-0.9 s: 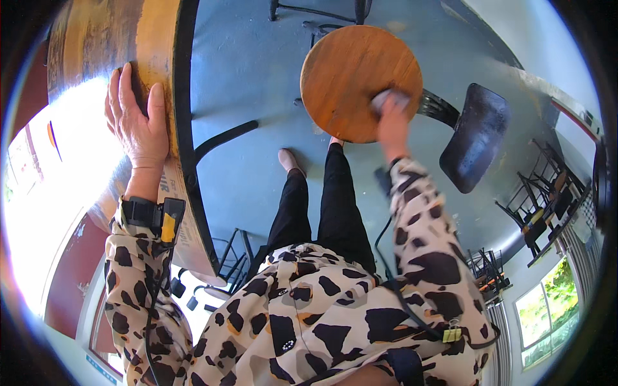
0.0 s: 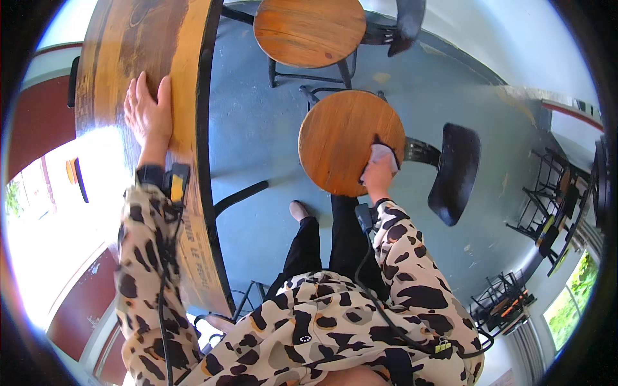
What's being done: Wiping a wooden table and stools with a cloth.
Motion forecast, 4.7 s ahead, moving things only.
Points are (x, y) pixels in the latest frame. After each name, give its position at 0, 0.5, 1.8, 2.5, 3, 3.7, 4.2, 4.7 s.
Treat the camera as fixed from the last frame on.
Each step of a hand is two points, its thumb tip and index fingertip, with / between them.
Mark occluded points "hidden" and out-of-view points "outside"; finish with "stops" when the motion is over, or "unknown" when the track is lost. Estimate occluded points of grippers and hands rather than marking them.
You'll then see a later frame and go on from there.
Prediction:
light purple cleaning cloth: (381, 159) (293, 58) (285, 33) (296, 108) (204, 242) (202, 257) (209, 243) (212, 234)
left hand: (161, 76)/(138, 68) (170, 90)/(145, 79) (172, 100)/(145, 85) (220, 123)/(190, 108) (253, 295)/(253, 289) (277, 288)/(279, 284) (246, 305)/(248, 301) (215, 301)/(218, 297)
right hand: (372, 156)/(382, 150) (306, 58)/(300, 50) (297, 30)/(297, 26) (294, 102)/(284, 76) (220, 245)/(202, 241) (213, 261)/(200, 255) (216, 248)/(206, 238) (208, 236)/(204, 225)

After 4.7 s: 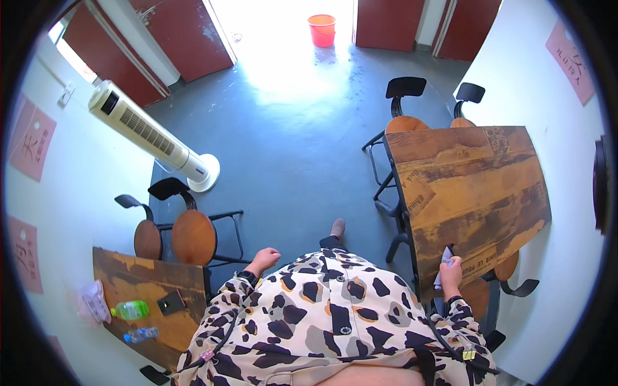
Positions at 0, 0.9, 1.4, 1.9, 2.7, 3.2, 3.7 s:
light purple cleaning cloth: (445, 262) (434, 164) (435, 175) (439, 184) (399, 118) (410, 121) (428, 103)
left hand: (278, 253)/(278, 253) (271, 148)/(271, 151) (311, 93)/(309, 96) (330, 83)/(327, 86) (380, 61)/(379, 62) (410, 64)/(408, 66) (473, 83)/(473, 87)
right hand: (445, 260)/(452, 256) (434, 165)/(441, 161) (435, 174)/(442, 176) (436, 183)/(439, 188) (403, 117)/(401, 124) (415, 121)/(417, 130) (432, 104)/(431, 111)

